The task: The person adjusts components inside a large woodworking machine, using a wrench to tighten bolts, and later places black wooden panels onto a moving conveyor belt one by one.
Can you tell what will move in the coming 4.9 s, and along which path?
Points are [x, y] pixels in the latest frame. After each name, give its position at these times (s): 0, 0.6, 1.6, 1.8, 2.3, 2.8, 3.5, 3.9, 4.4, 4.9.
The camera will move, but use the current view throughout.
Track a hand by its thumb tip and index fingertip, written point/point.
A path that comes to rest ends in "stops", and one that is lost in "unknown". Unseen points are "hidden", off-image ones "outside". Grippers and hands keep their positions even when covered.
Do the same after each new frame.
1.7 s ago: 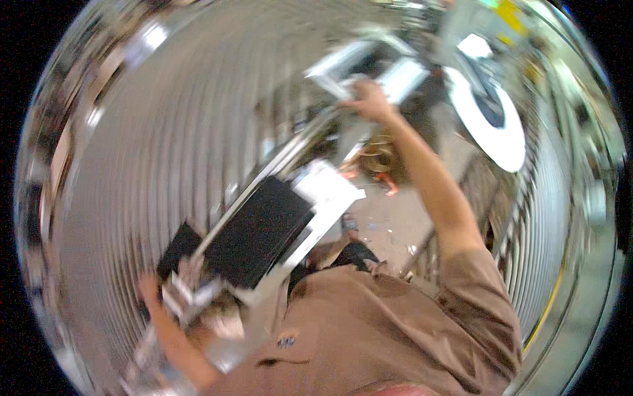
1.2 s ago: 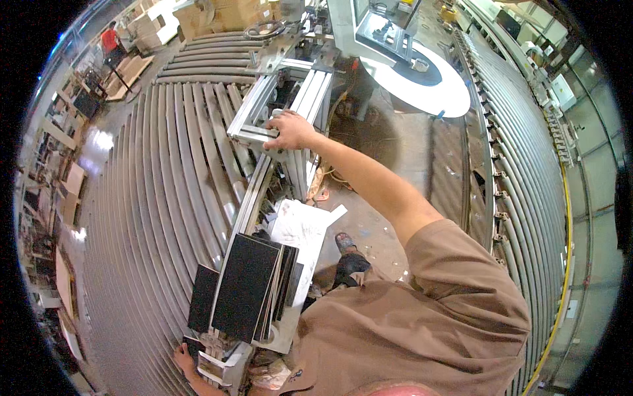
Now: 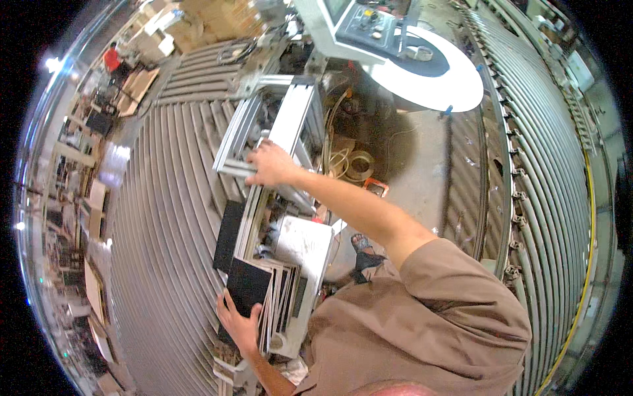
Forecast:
black wooden panel: [244, 300] [249, 306] [216, 304] [202, 301] [194, 292] [197, 291] [207, 314] [246, 248] stops
left hand: [261, 304]/[225, 289] [270, 317]/[228, 294] [232, 313]/[199, 292] [218, 308]/[186, 289] [206, 298]/[180, 282] [210, 299]/[186, 278] [218, 323]/[194, 302] [195, 301]/[186, 296] [266, 315]/[221, 290] [272, 317]/[227, 295]

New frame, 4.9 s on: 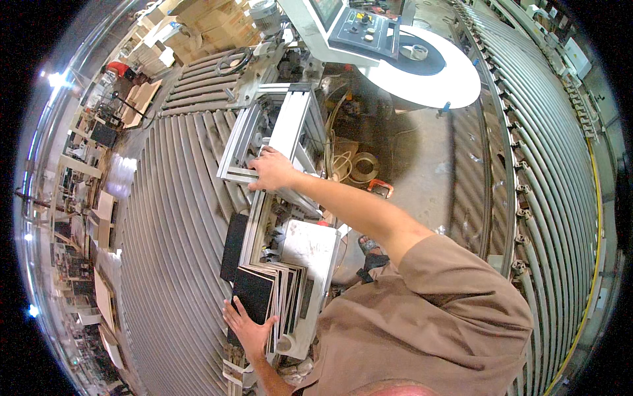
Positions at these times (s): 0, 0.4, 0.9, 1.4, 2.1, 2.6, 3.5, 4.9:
black wooden panel: [250, 308] [249, 308] [231, 305] [194, 295] [219, 336] [212, 329] stops
black wooden panel: hidden hidden [255, 304] [255, 304] [255, 304] [255, 304] [255, 304] [224, 305]
left hand: [278, 318]/[234, 297] [276, 318]/[233, 298] [256, 316]/[218, 297] [213, 294]/[187, 278] [224, 342]/[209, 327] [239, 307]/[211, 297] [281, 317]/[236, 299] [244, 314]/[212, 298]
right hand: [251, 189]/[254, 170] [251, 189]/[253, 169] [253, 188]/[256, 169] [257, 176]/[262, 157] [259, 170]/[262, 151] [257, 174]/[261, 154] [251, 187]/[252, 167] [252, 186]/[255, 166]

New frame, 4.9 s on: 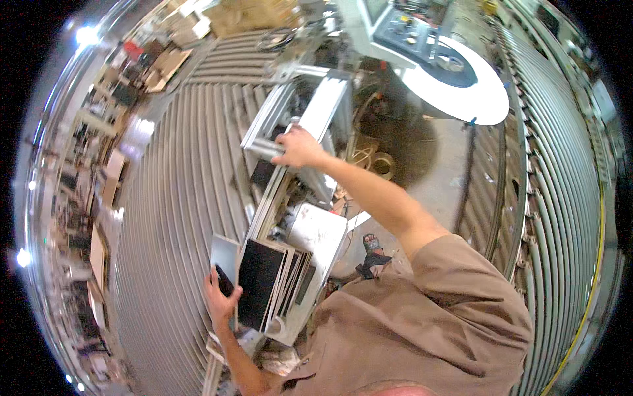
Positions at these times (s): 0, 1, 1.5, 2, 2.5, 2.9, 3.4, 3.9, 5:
black wooden panel: [224, 277] [193, 299] [202, 312] [202, 294] [251, 192] [251, 192] [251, 192] [251, 192] hidden
black wooden panel: [258, 284] [258, 284] [258, 284] [258, 284] [258, 284] [258, 284] [255, 281] [205, 271] [206, 299]
left hand: [240, 291]/[210, 270] [215, 313]/[191, 288] [210, 307]/[198, 299] [208, 288]/[200, 283] [270, 291]/[233, 272] [280, 298]/[239, 273] [271, 298]/[239, 272] [223, 278]/[197, 260] [215, 314]/[194, 292]
right hand: [272, 164]/[278, 145] [284, 153]/[291, 134] [281, 151]/[286, 132] [270, 163]/[277, 144] [273, 164]/[277, 144] [273, 163]/[278, 142] [273, 164]/[277, 145] [275, 163]/[279, 143] [281, 154]/[287, 134]

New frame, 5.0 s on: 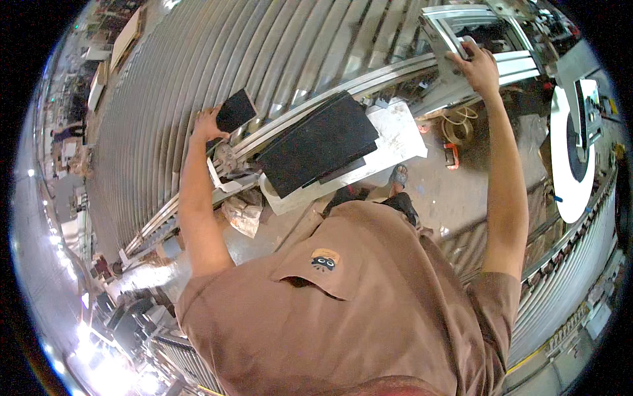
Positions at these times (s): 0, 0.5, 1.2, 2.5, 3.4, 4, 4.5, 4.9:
black wooden panel: [229, 117] [264, 121] [264, 121] [264, 121] hidden hidden hidden hidden
black wooden panel: [318, 144] [318, 144] [332, 145] [276, 81] [267, 113] [588, 169] stops
left hand: [228, 137]/[221, 102] [293, 120]/[277, 98] [338, 169]/[313, 116] [269, 94]/[273, 57] [252, 113]/[255, 90] [331, 139]/[311, 99] [336, 165]/[324, 115] [336, 170]/[319, 118]
right hand: [446, 55]/[461, 46] [441, 57]/[456, 47] [438, 57]/[450, 48] [440, 54]/[453, 46] [466, 69]/[484, 59] [458, 65]/[472, 57] stops

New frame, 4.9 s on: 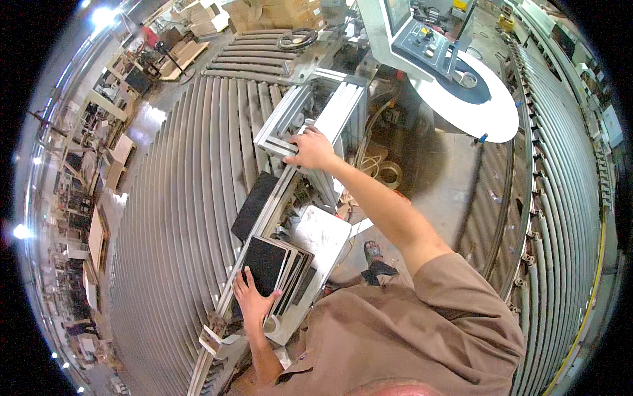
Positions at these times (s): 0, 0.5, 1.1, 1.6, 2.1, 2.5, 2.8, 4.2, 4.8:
black wooden panel: [258, 277] [258, 278] [235, 270] [210, 259] [212, 272] [209, 282] [214, 282] [261, 196] [261, 196]
left hand: [282, 292]/[246, 268] [278, 292]/[247, 269] [252, 283]/[231, 255] [223, 269]/[203, 242] [222, 289]/[204, 259] [217, 301]/[201, 271] [213, 287]/[205, 277] [287, 282]/[250, 258] [280, 280]/[248, 259]

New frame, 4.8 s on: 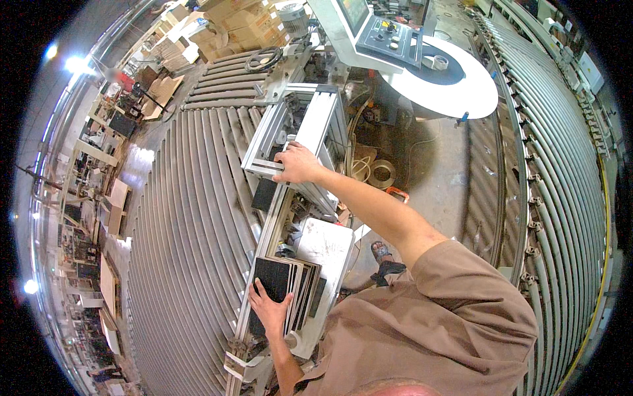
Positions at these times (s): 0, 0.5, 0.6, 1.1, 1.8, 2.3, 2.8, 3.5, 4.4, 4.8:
black wooden panel: [269, 297] [261, 295] [247, 293] [219, 288] [216, 298] [227, 306] [243, 271] [243, 271] [243, 271] hidden
left hand: [292, 295]/[256, 280] [282, 296]/[247, 277] [269, 294]/[236, 274] [235, 286]/[210, 265] [231, 301]/[211, 277] [232, 300]/[217, 289] [234, 275]/[227, 271] [293, 298]/[255, 278] [288, 299]/[259, 280] [287, 301]/[261, 279]

